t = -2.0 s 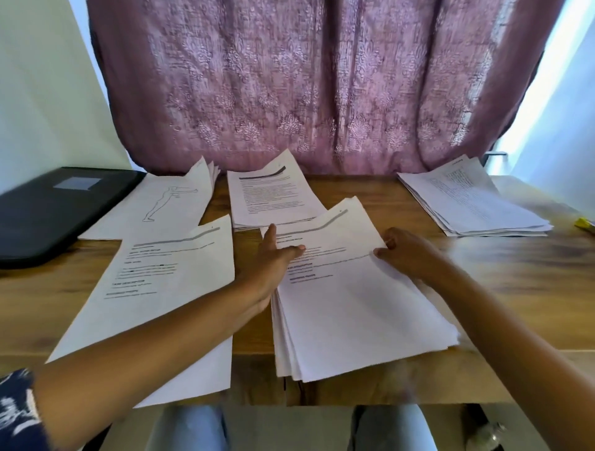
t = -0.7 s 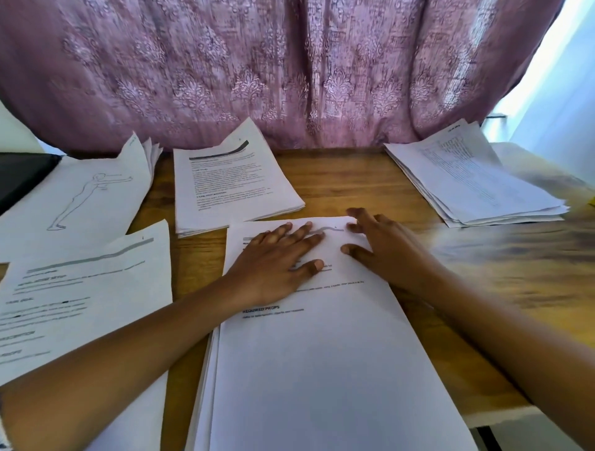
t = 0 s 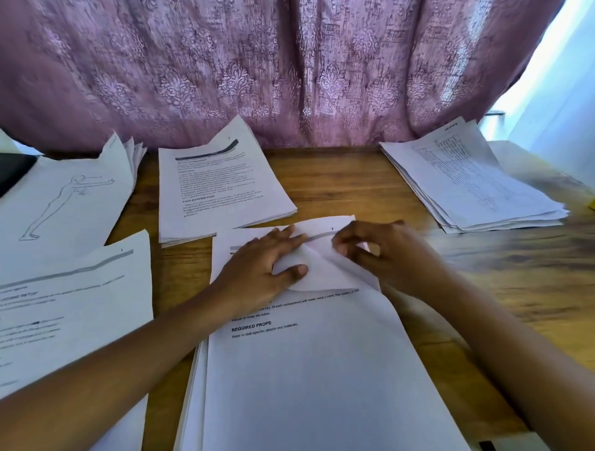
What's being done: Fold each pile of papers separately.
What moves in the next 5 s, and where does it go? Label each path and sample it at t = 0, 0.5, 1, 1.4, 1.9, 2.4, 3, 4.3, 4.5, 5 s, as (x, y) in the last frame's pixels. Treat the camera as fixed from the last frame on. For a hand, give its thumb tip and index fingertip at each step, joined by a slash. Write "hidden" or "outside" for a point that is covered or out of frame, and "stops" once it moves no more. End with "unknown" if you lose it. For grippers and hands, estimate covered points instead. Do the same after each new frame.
stack of printed papers: (311, 339) (310, 343) (311, 345) (316, 345) (313, 356) (320, 342) outside stops
printed sheet with blacked-out words: (60, 335) (60, 335) (60, 335) (60, 335) (60, 335) (60, 335) (60, 335) (152, 318) (176, 291) (166, 293)
printed white sheet: hidden hidden hidden (334, 236) (373, 246) (399, 144) (245, 149) (256, 341) (249, 351) hidden
left hand: (312, 261)/(311, 229) (295, 231)/(305, 205) (302, 261)/(312, 230) (313, 247)/(300, 198) (323, 267)/(263, 170) (312, 267)/(294, 225) (65, 174)/(55, 148) outside outside outside
right hand: (336, 254)/(326, 240) (322, 264)/(330, 226) (337, 273)/(339, 230) (343, 264)/(357, 214) (391, 220)/(377, 215) (413, 36)/outside (360, 8)/outside (235, 270)/(254, 240) (213, 266)/(251, 233) (152, 277)/(189, 235)

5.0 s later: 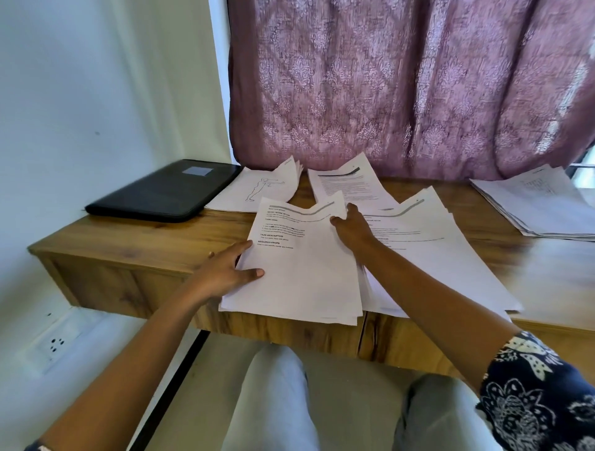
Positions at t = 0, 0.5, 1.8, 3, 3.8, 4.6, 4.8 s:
stack of printed papers: (437, 256) (421, 262) (471, 270) (470, 273) (456, 265) (442, 285) (442, 286)
printed sheet with blacked-out words: (297, 259) (290, 282) (252, 276) stops
left hand: (263, 267)/(249, 240) (340, 231)/(338, 205) (409, 227)/(405, 206) (437, 198)/(444, 215) (435, 179)/(439, 183) (433, 221)/(436, 213) (433, 226)/(439, 211)
right hand: (331, 214)/(347, 201) (406, 220)/(406, 211) (460, 250)/(443, 219) (483, 202)/(480, 210) (476, 211)/(455, 207) (464, 235)/(464, 208) (465, 232)/(475, 209)

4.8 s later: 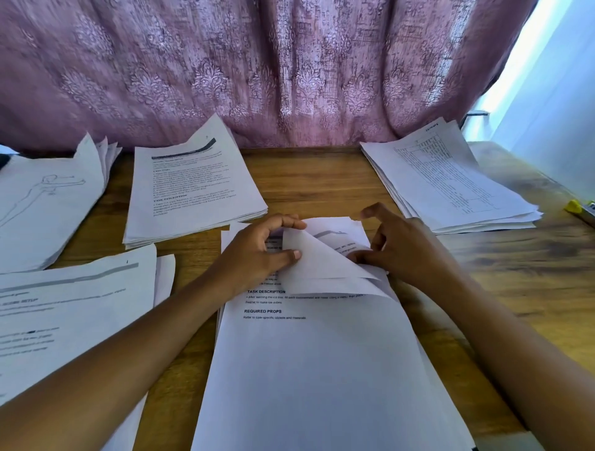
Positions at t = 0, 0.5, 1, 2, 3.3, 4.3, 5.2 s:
stack of printed papers: (321, 335) (321, 335) (318, 334) (321, 331) outside outside (312, 379)
printed sheet with blacked-out words: (65, 335) (65, 335) (65, 335) (65, 335) (65, 335) (183, 306) (107, 338)
printed white sheet: hidden hidden (336, 228) (359, 199) (252, 277) (284, 344) hidden
left hand: (301, 249)/(307, 224) (307, 249)/(313, 233) (299, 217)/(307, 206) (318, 234)/(300, 183) outside outside (221, 294)/(220, 235)
right hand: (345, 253)/(357, 211) (343, 250)/(334, 230) (339, 249)/(331, 215) (367, 223)/(369, 222) (280, 159)/(292, 162) (244, 264)/(254, 239) (302, 241)/(288, 232)

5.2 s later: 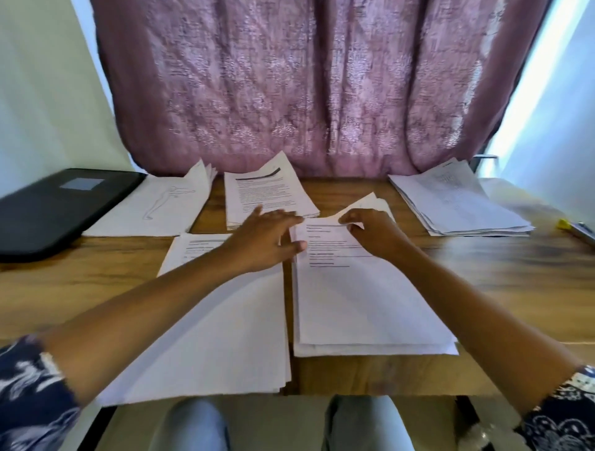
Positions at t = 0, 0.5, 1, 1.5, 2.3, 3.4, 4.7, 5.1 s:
stack of printed papers: (358, 279) (363, 289) (365, 281) (362, 281) (363, 275) (361, 280) (372, 282) (397, 309)
printed white sheet: hidden hidden hidden hidden hidden hidden (405, 136) (364, 155)
left hand: (303, 242)/(300, 213) (353, 243)/(351, 223) (355, 242)/(351, 222) (354, 243)/(351, 223) (349, 229)/(352, 219) (347, 240)/(344, 218) (357, 231)/(344, 215) (247, 284)/(259, 249)
right hand: (348, 224)/(338, 220) (374, 236)/(368, 225) (373, 228)/(386, 204) (372, 233)/(377, 213) (375, 226)/(365, 225) (371, 241)/(369, 215) (409, 90)/(427, 74) (428, 55)/(423, 55)

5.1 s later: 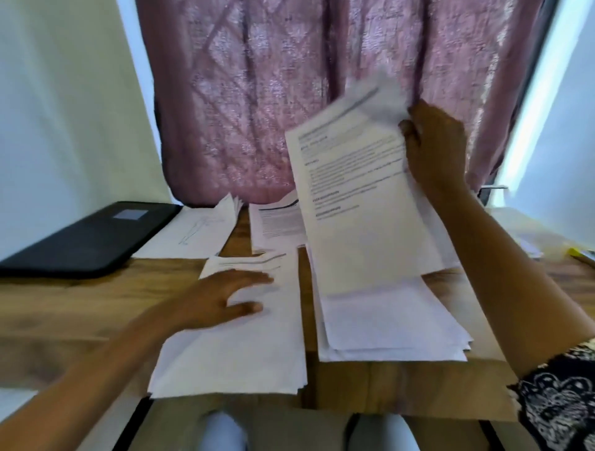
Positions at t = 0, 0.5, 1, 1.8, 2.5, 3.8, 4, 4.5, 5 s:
stack of printed papers: (386, 316) (386, 316) (386, 316) (386, 316) (386, 316) (379, 272) (381, 264) (376, 275) (380, 257)
printed sheet with blacked-out words: (237, 321) (247, 299) (278, 296) (272, 314) (248, 316) (257, 282) stops
printed white sheet: (367, 191) (364, 288) (353, 311) hidden hidden hidden hidden hidden hidden
left hand: (269, 297)/(280, 268) (211, 357)/(233, 334) (240, 362)/(264, 335) (233, 304)/(224, 283) (216, 297)/(208, 275) (367, 253)/(367, 240) (363, 238)/(365, 232) (363, 251)/(365, 244) (360, 223)/(361, 221)
right hand: (412, 115)/(410, 114) (395, 247)/(397, 242) (370, 262)/(368, 262) (305, 268)/(319, 249) (289, 269)/(307, 240) (384, 254)/(391, 236) (383, 255)/(381, 231) (386, 260)/(381, 240) (383, 247)/(375, 249)

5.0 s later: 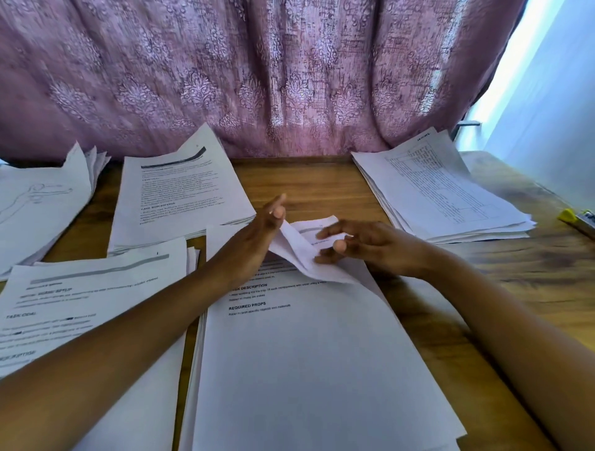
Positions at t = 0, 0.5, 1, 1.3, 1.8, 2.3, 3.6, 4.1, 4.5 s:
stack of printed papers: (307, 335) (305, 336) (307, 337) (306, 339) (308, 337) (302, 339) (306, 340) (343, 345) (353, 342)
printed white sheet: hidden hidden hidden hidden hidden (334, 237) (334, 237) (366, 225) (497, 191)
left hand: (283, 205)/(293, 191) (292, 235)/(296, 229) (290, 220)/(297, 213) (287, 213)/(295, 216) (279, 236)/(291, 222) (291, 221)/(294, 218) (290, 233)/(290, 214) (286, 225)/(291, 214) (286, 169)/(272, 174)
right hand: (327, 243)/(316, 237) (334, 250)/(327, 220) (346, 213)/(336, 192) (342, 227)/(314, 249) (331, 250)/(330, 210) (327, 253)/(308, 260) (351, 231)/(353, 208) (369, 205)/(372, 204) (496, 58)/(484, 67)

